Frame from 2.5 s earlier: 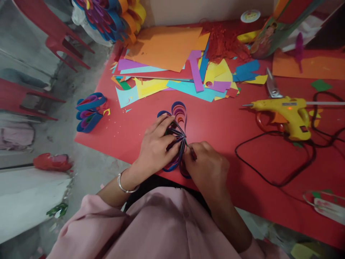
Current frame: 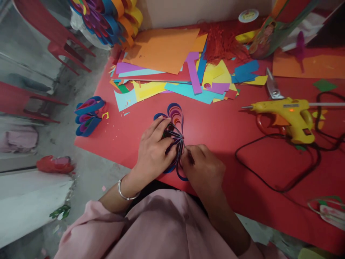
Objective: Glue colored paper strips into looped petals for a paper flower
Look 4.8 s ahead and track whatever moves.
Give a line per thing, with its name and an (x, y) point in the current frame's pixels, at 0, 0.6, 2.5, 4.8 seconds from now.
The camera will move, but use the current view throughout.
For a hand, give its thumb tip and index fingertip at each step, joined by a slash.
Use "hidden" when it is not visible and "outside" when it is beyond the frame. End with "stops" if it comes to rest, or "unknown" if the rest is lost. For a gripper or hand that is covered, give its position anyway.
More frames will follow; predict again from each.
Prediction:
cluster of blue looped paper petals: (171, 121) (170, 121) (178, 84) (181, 89)
cluster of blue looped paper petals: (178, 160) (178, 160) (190, 146) (207, 154)
yellow hot glue gun: (288, 115) (288, 115) (307, 98) (264, 114)
left hand: (174, 143)/(175, 143) (175, 142)/(176, 144) (178, 123)/(182, 123) (186, 130)/(191, 127)
right hand: (188, 148)/(187, 151) (188, 148)/(187, 151) (271, 110)/(262, 102) (241, 112)/(226, 106)

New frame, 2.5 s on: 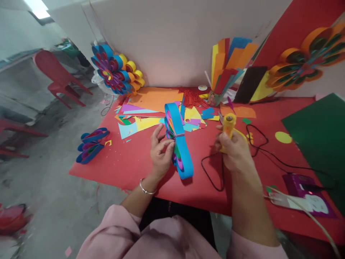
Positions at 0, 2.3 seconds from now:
cluster of blue looped paper petals: (182, 158) (192, 159)
yellow hot glue gun: (228, 128) (215, 136)
right hand: (217, 133)/(216, 130) (207, 135)/(199, 132)

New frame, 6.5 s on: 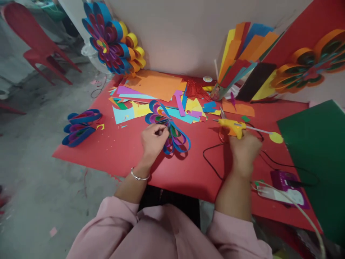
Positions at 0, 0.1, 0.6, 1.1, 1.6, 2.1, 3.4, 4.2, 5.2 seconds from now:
cluster of blue looped paper petals: (158, 115) (160, 117) (160, 118) (162, 122) (162, 122) (163, 122) (163, 123) (163, 122) (178, 107)
cluster of blue looped paper petals: (177, 142) (177, 143) (177, 144) (185, 141) (190, 138) (181, 142) (177, 147) (176, 147) (180, 144)
left hand: (165, 130)/(166, 132) (165, 132)/(167, 135) (166, 133)/(168, 135) (169, 132)/(168, 136) (169, 133)/(167, 139) (171, 131)/(166, 139) (172, 135)/(168, 140) (171, 136)/(168, 139) (175, 128)/(176, 128)
right hand: (233, 135)/(236, 135) (234, 137)/(239, 136) (199, 131)/(198, 135) (189, 138)/(192, 141) (182, 144)/(180, 138) (171, 153)/(171, 154) (185, 144)/(182, 142) (183, 144)/(180, 144) (241, 133)/(243, 138)

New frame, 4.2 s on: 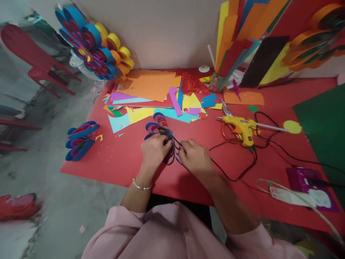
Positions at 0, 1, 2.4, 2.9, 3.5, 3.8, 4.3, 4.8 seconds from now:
cluster of blue looped paper petals: (159, 126) (168, 111) (167, 112) (168, 112) (165, 112) (162, 112) (168, 116) (173, 120)
cluster of blue looped paper petals: (176, 150) (176, 151) (176, 154) (174, 155) (175, 155) (176, 155) (183, 156) (187, 161)
yellow hot glue gun: (242, 128) (241, 125) (218, 126) (215, 129) (218, 131) (221, 128) (212, 135) (208, 137)
left hand: (169, 140)/(167, 143) (168, 135)/(170, 135) (167, 137)/(169, 136) (167, 137)/(169, 137) (167, 138)/(168, 137) (166, 138)/(167, 137) (176, 142)/(177, 141) (181, 145)/(182, 144)
right hand: (183, 147)/(180, 147) (247, 129)/(252, 133) (207, 136)/(223, 128) (205, 138)/(219, 131) (208, 140)/(221, 134) (208, 137)/(221, 140) (185, 146)/(193, 136) (183, 147)/(193, 140)

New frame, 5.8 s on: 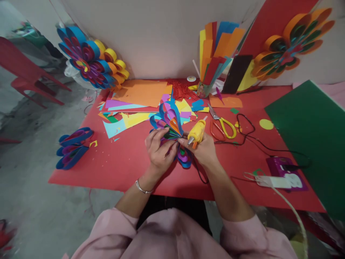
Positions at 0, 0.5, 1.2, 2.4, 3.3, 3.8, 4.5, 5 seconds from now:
cluster of blue looped paper petals: (167, 119) (165, 117) (164, 113) (162, 115) (161, 114) (162, 114) (164, 113) (171, 117)
cluster of blue looped paper petals: (183, 155) (178, 154) (170, 152) (170, 152) (170, 152) (170, 152) (170, 152) (160, 151)
yellow hot glue gun: (197, 133) (199, 132) (207, 122) (207, 123) (202, 129) (203, 130) (205, 124) (200, 122)
left hand: (175, 143)/(177, 141) (170, 140)/(170, 139) (164, 137)/(165, 137) (162, 137)/(164, 137) (163, 137)/(164, 137) (163, 137)/(165, 137) (163, 136)/(165, 136) (160, 130)/(168, 130)
right hand: (177, 142)/(184, 135) (179, 141)/(184, 134) (192, 133)/(201, 129) (188, 135)/(201, 130) (192, 135)/(203, 137) (194, 136)/(203, 139) (193, 132)/(203, 133) (182, 133)/(197, 134)

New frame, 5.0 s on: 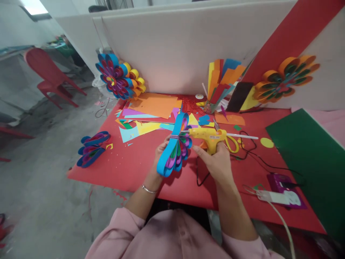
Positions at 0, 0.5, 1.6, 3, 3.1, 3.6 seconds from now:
cluster of blue looped paper petals: (183, 129) (193, 138) (198, 150) (192, 139) stops
cluster of blue looped paper petals: (171, 158) (173, 164) (172, 167) (182, 179) (182, 179) (186, 182)
yellow hot glue gun: (209, 137) (218, 148) (214, 148) (213, 150) stops
left hand: (173, 140)/(179, 140) (170, 153)/(174, 151) (174, 154)/(178, 152) unknown
right hand: (194, 144)/(206, 146) (204, 154)/(219, 155) (211, 157)/(222, 155) (197, 160)/(203, 153) stops

